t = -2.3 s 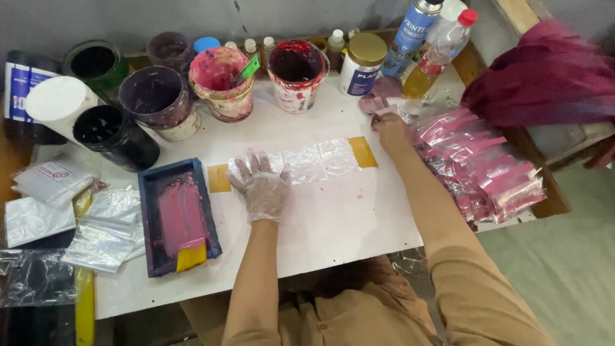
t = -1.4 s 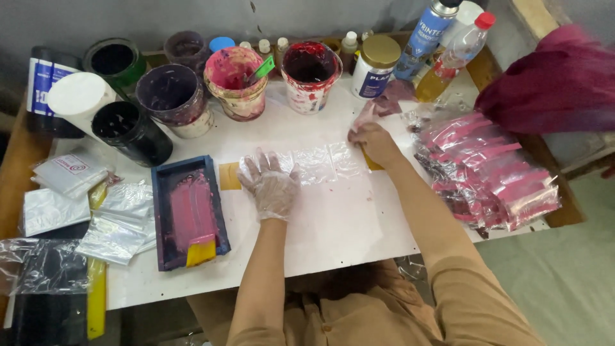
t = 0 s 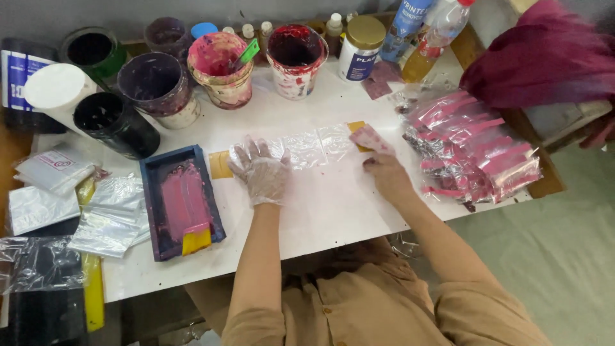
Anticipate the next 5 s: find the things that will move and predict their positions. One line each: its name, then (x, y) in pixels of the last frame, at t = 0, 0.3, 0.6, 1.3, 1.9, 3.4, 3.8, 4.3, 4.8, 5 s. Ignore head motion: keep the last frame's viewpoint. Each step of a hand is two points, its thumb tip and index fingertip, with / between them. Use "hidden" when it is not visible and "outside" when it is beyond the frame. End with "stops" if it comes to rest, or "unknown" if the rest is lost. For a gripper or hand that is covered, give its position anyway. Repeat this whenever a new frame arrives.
pink-stained cloth rag: (371, 142) (364, 157) (350, 153) (360, 147) (383, 137) (399, 140) (378, 90) (402, 139) (308, 153) (302, 154)
left hand: (286, 152)/(260, 141) (286, 152)/(262, 140) (287, 153)/(263, 141) (286, 153)/(264, 142) (285, 153)/(264, 142) (287, 151)/(265, 141) (285, 154)/(263, 142) (276, 147)/(257, 136) (221, 158)/(218, 164) (218, 163)/(217, 172)
right hand: (372, 168)/(366, 173) (344, 188)/(339, 188) (326, 184)/(318, 183) (358, 173)/(351, 166) (360, 166)/(354, 162) (385, 169)/(381, 168) (367, 110)/(355, 108) (397, 154)/(388, 146) (279, 187)/(273, 183) (280, 186)/(273, 182)

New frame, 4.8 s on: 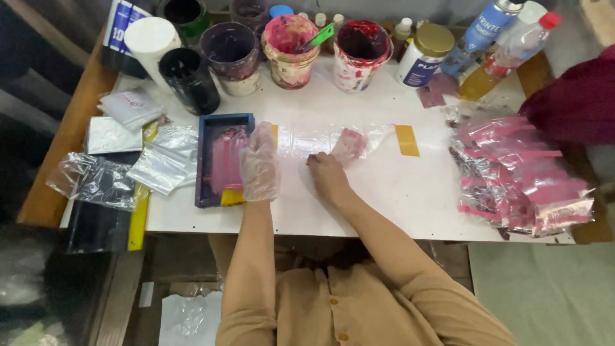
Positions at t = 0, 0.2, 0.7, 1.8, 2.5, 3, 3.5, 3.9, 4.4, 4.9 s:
pink-stained cloth rag: (350, 145) (344, 144) (337, 158) (359, 106) (408, 101) (408, 100) (410, 101) (409, 97) (409, 103) (430, 111)
left hand: (273, 128)/(267, 135) (269, 133)/(264, 142) (275, 134)/(270, 142) (302, 139)/(288, 131) (307, 142)/(289, 129) (307, 142)/(290, 129) (307, 142)/(289, 131) (305, 143)/(288, 131) (309, 147)/(289, 129) (310, 149)/(289, 128)
right hand: (315, 171)/(310, 166) (317, 169)/(310, 164) (315, 190)/(312, 186) (328, 126)/(318, 123) (403, 124)/(391, 124) (401, 125)/(387, 124) (407, 123)/(398, 123) (394, 120)/(387, 120) (399, 128)/(390, 129) (424, 131)/(424, 128)

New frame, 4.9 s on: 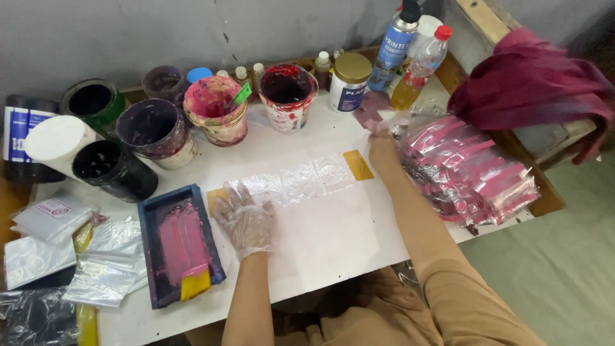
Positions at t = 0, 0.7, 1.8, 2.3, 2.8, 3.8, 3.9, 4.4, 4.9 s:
pink-stained cloth rag: (373, 123) (266, 133) (384, 137) stops
left hand: (266, 201)/(239, 185) (269, 201)/(237, 189) (309, 203)/(280, 180) (287, 197)/(253, 179) (333, 183)/(300, 161) (285, 196)/(248, 176) (284, 196)/(243, 177) (351, 188)/(313, 157) (364, 185)/(339, 151)
right hand: (374, 142)/(373, 139) (269, 150)/(262, 150) (345, 163)/(346, 145) (357, 159)/(361, 144) (357, 159)/(362, 142) (355, 167)/(356, 149) (357, 163)/(359, 146) (367, 155)/(370, 140) (373, 148)/(379, 134)

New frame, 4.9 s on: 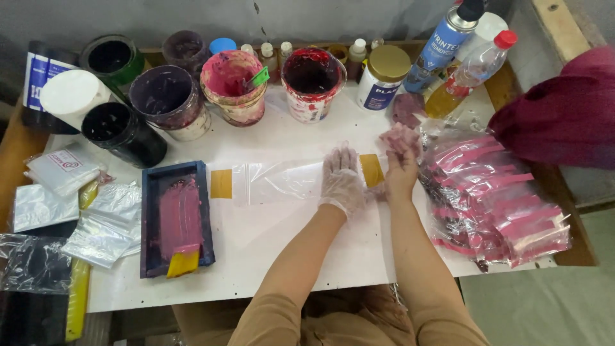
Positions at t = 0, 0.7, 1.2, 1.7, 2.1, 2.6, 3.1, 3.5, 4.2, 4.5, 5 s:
left hand: (369, 190)/(351, 149) (349, 182)/(326, 148) (300, 180)/(274, 150) (299, 180)/(274, 150) (300, 178)/(274, 150) (322, 194)/(299, 165) (367, 181)/(364, 154) (371, 192)/(360, 155) (287, 221)/(259, 187) (177, 225)/(195, 260) (172, 255)/(162, 254)
right hand: (388, 152)/(398, 138) (391, 153)/(391, 146) (391, 156)/(391, 148) (389, 157)/(390, 148) (387, 156)/(390, 149) (383, 155)/(387, 147) (381, 156)/(385, 148) (382, 156)/(387, 149) stops

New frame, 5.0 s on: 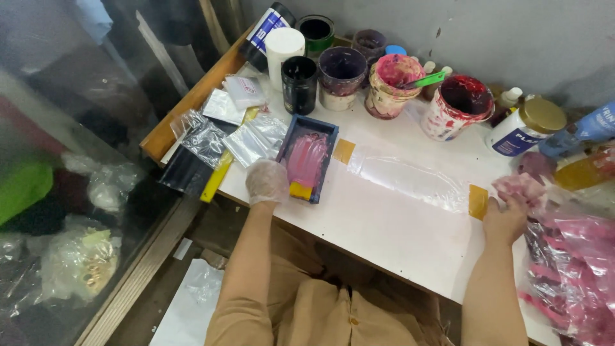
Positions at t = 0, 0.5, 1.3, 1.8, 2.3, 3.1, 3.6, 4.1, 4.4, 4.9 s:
pink-stained cloth rag: (520, 190) (514, 190) (515, 182) (510, 188) (505, 193) (453, 192) (441, 205) (442, 215) (441, 209) hidden
blue screen-printing frame with yellow squeegee: (306, 159) (361, 157) (438, 158) (445, 164) (450, 172) (431, 151) (429, 148) (446, 170) (443, 165) (436, 159)
left hand: (285, 181)/(278, 177) (336, 163)/(327, 155) (414, 156)/(406, 150) (411, 164)/(406, 155) (416, 164)/(409, 158) (406, 152)/(397, 147) (405, 149)/(397, 142) (414, 164)/(407, 159) (411, 161)/(403, 156) (407, 158)/(398, 152)
right hand: (495, 199)/(498, 194) (486, 197)/(494, 192) (511, 187)/(515, 187) (511, 183)/(485, 159) (508, 164)/(491, 177) (523, 191)/(487, 151) (498, 173)/(441, 147) (524, 190)/(480, 155) (532, 188)/(490, 149) (509, 166)/(455, 142)

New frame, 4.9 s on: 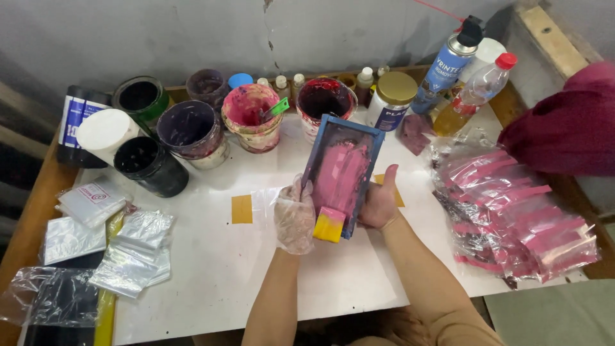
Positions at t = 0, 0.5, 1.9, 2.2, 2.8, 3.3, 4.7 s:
pink-stained cloth rag: hidden hidden (364, 204) (422, 176) (432, 153) stops
blue screen-printing frame with yellow squeegee: (341, 176) (366, 188) (308, 165) (312, 167) (360, 182) (378, 201) (373, 196)
left hand: (313, 192)/(304, 187) (330, 200)/(323, 192) (287, 183)/(278, 180) (293, 182)/(283, 181) (337, 197)/(326, 194) (362, 216)/(347, 218) (350, 211)/(346, 201)
right hand: (402, 166)/(345, 167) (432, 162)/(383, 147) (377, 196)/(364, 164) (439, 159)/(447, 149) (390, 172)/(392, 162) (399, 181)/(398, 172) (394, 179)/(392, 170)

